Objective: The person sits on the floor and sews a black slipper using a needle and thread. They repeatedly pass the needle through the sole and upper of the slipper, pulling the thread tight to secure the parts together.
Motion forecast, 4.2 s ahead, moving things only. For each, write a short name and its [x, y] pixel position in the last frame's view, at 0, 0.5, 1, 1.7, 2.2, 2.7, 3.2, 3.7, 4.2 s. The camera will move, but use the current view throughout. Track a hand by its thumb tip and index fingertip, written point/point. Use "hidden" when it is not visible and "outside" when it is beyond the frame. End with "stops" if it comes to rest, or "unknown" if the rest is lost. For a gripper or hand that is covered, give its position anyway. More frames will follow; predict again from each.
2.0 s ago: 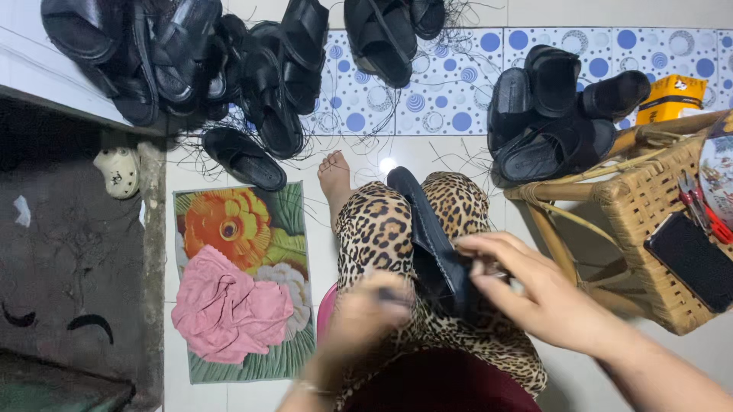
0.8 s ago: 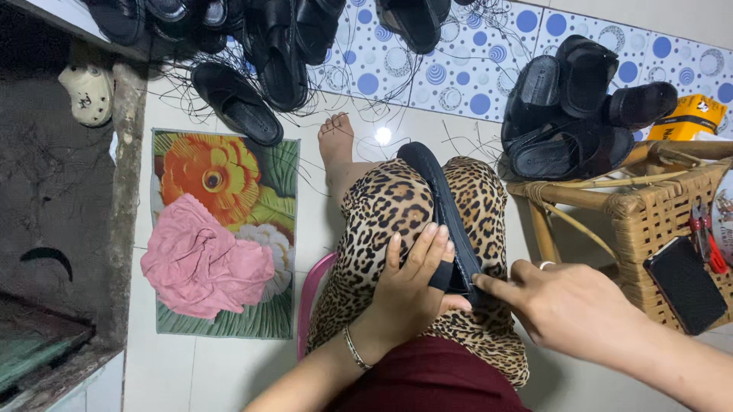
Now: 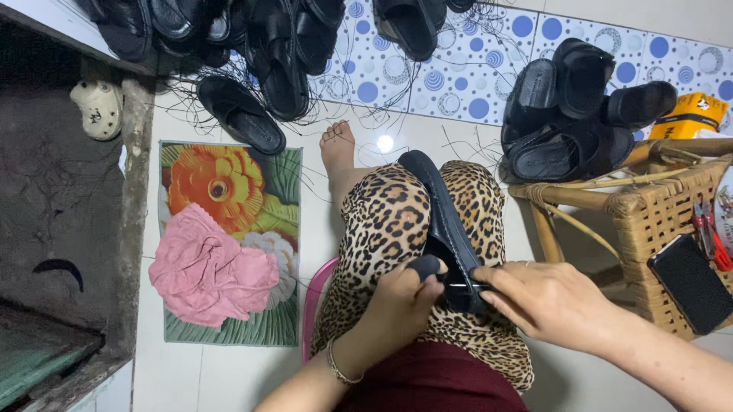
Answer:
black cross-strap slipper: [447, 235] [445, 237] [450, 236] [447, 227] [449, 235] [449, 235] [458, 244] [456, 224] [463, 215]
wooden-handled sewing awl: [481, 287] [554, 292] [536, 296] [525, 277] [519, 264] [514, 282] [529, 272] [522, 245] [533, 247]
black sewing thread: hidden [511, 288] [424, 284] hidden hidden [491, 280] hidden hidden hidden
left hand: [436, 281]/[415, 298] [432, 271]/[436, 265] [444, 280]/[436, 243] [439, 290]/[447, 273] [410, 289]/[435, 295] [310, 220]/[337, 237] [446, 309]/[427, 312] [326, 312]/[338, 338] [321, 325]/[330, 350]
right hand: [487, 297]/[477, 275] [556, 305]/[531, 262] [521, 298]/[507, 292] [468, 298]/[461, 298] [502, 263]/[494, 238] [514, 245]/[504, 283] [488, 259]/[476, 237] [493, 245]/[498, 197] [508, 243]/[508, 201]

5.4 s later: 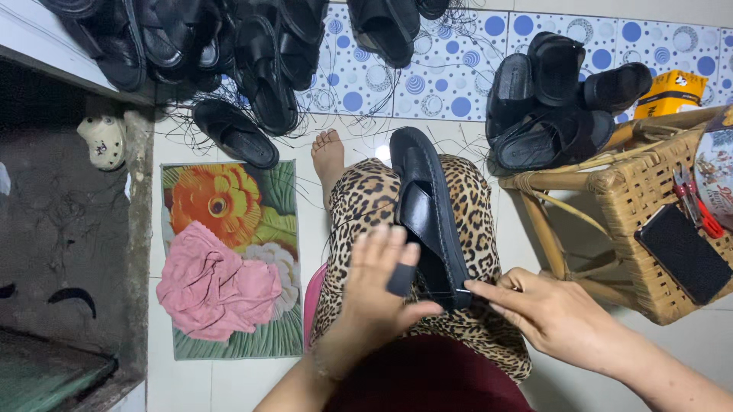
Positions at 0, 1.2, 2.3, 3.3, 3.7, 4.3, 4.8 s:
black cross-strap slipper: [431, 217] [426, 210] [426, 215] [419, 211] [423, 218] [405, 221] [401, 221]
wooden-handled sewing awl: [475, 293] [468, 281] [474, 282] [614, 277] [683, 275] [463, 299] [409, 296]
black sewing thread: [433, 294] hidden hidden [529, 302] [545, 290] hidden hidden
left hand: [442, 312]/[412, 246] [460, 307]/[429, 234] [434, 283]/[434, 255] [468, 293]/[440, 237] [322, 256]/[331, 256] [434, 306]/[401, 309] [401, 311]/[372, 323]
right hand: [499, 313]/[468, 285] [482, 286]/[463, 278] [497, 302]/[458, 271] [650, 351]/[644, 369] [696, 253]/[722, 211] [466, 311]/[449, 281] [427, 313]/[402, 291]

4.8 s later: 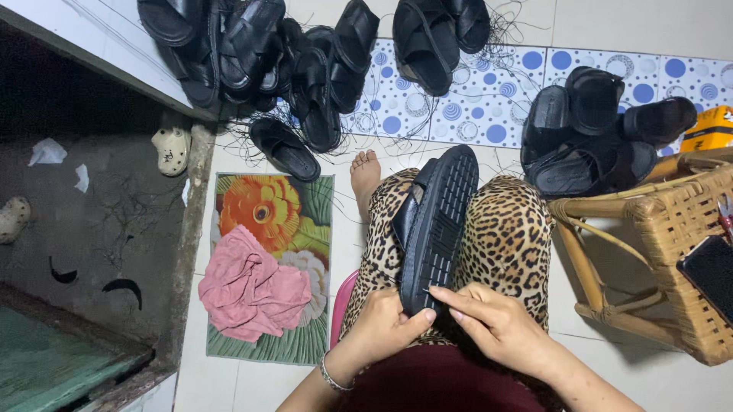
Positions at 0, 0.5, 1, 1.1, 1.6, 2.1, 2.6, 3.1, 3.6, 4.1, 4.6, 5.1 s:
wooden-handled sewing awl: [440, 296] [442, 298] [438, 297] [439, 295] [469, 299] [462, 302] [468, 312] [473, 312] [477, 309] [579, 344] [585, 354] [517, 341]
black sewing thread: hidden hidden hidden hidden hidden [417, 296] hidden hidden hidden [545, 316] [548, 285] [523, 312]
left hand: [430, 313]/[401, 323] [439, 314]/[414, 316] [440, 313]/[413, 311] [441, 314]/[413, 311] [413, 297]/[406, 306] [413, 303]/[417, 297] [429, 318]/[440, 295] [465, 322]/[431, 256] [456, 314]/[403, 248] [453, 316]/[421, 313] [475, 312]/[440, 289] [470, 308]/[446, 282]
right hand: [456, 315]/[434, 290] [453, 309]/[434, 289] [445, 304]/[438, 293] [441, 303]/[441, 294] [464, 311]/[459, 276] [460, 315]/[454, 280] [473, 321]/[452, 288] [490, 328]/[464, 291] [486, 305]/[467, 272] [589, 315]/[577, 340] [594, 317]/[589, 290] [520, 319]/[507, 343]

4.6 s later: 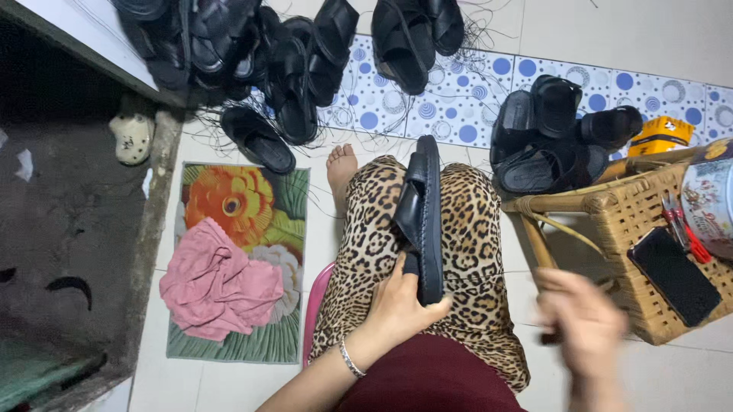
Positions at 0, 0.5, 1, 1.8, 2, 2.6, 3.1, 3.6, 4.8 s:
black cross-strap slipper: [421, 221] [424, 221] [427, 221] [445, 255] [438, 254] [436, 252] [452, 266] [457, 269] [460, 284]
wooden-handled sewing awl: [551, 334] [492, 320] [544, 324] [542, 317] [534, 298] [539, 296] [557, 294] stops
black sewing thread: [518, 271] [497, 292] [529, 290] [578, 285] [568, 259] [575, 256] [594, 255] [591, 253] [582, 252]
left hand: [451, 298]/[417, 277] [446, 294]/[423, 270] [448, 308]/[418, 255] [338, 251]/[384, 226] [355, 249]/[386, 238] [354, 258]/[371, 241] [377, 287]/[386, 260] [389, 298]/[397, 271] [396, 303]/[404, 280]
right hand: [559, 299]/[554, 274] [495, 299]/[482, 323] [539, 301]/[528, 305] [544, 293]/[514, 242] [547, 253]/[516, 228] [567, 246]/[519, 229] [563, 253]/[550, 223] [561, 250]/[550, 221] [548, 248]/[545, 250]

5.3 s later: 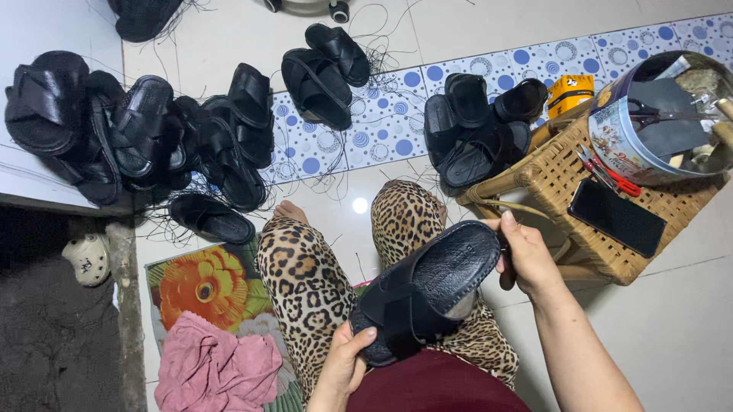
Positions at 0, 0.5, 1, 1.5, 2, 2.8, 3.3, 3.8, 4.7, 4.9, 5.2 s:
black cross-strap slipper: [424, 293] [414, 283] [341, 236] [392, 217] [401, 248] [371, 261] [379, 257] [381, 255] [383, 254] [385, 254] [389, 252]
wooden-handled sewing awl: [507, 269] [503, 268] [499, 276] [468, 287] [456, 223] [446, 227] [412, 245] [414, 248] [416, 244] [405, 243] [405, 239]
left hand: [377, 333]/[379, 310] [362, 325]/[377, 318] [386, 303]/[396, 284] [361, 291]/[342, 268] [384, 359]/[402, 372] [362, 272]/[336, 228] [400, 273]/[370, 206] [400, 271]/[372, 207] [403, 262]/[372, 203] [402, 265]/[371, 205] [408, 261]/[376, 204]
right hand: [504, 213]/[473, 225] [503, 217]/[483, 198] [472, 248]/[469, 221] [449, 248]/[450, 254] [424, 225]/[419, 202] [443, 236]/[420, 203] [433, 252]/[405, 237] [438, 254]/[406, 244] [430, 250]/[411, 241] [414, 250]/[411, 240] [415, 245]/[396, 228]

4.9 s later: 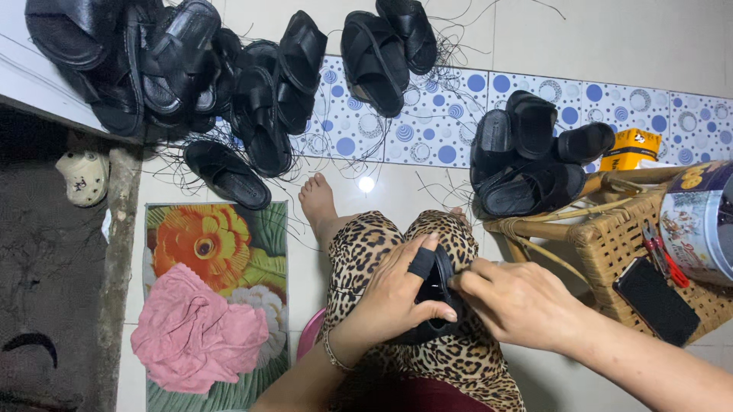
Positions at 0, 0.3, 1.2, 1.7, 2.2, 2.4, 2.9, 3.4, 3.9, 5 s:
wooden-handled sewing awl: [458, 288] [465, 290] [468, 288] [472, 288] [468, 291] [466, 290] [471, 289] [466, 288] [473, 292] [515, 323]
left hand: [455, 317]/[433, 237] [463, 315]/[441, 240] [428, 311]/[408, 313] [442, 277]/[456, 251] [446, 279]/[446, 256] [447, 278]/[445, 252] [448, 279]/[452, 254] [449, 276]/[451, 250] [451, 309]/[424, 322] [438, 288]/[443, 261]
right hand: [467, 299]/[466, 288] [473, 298]/[458, 275] [481, 301]/[465, 274] [496, 301]/[458, 273] [487, 306]/[460, 276] [484, 302]/[462, 276] [497, 306]/[468, 277] [480, 300]/[469, 277] [475, 300]/[468, 274] [499, 287]/[504, 312]

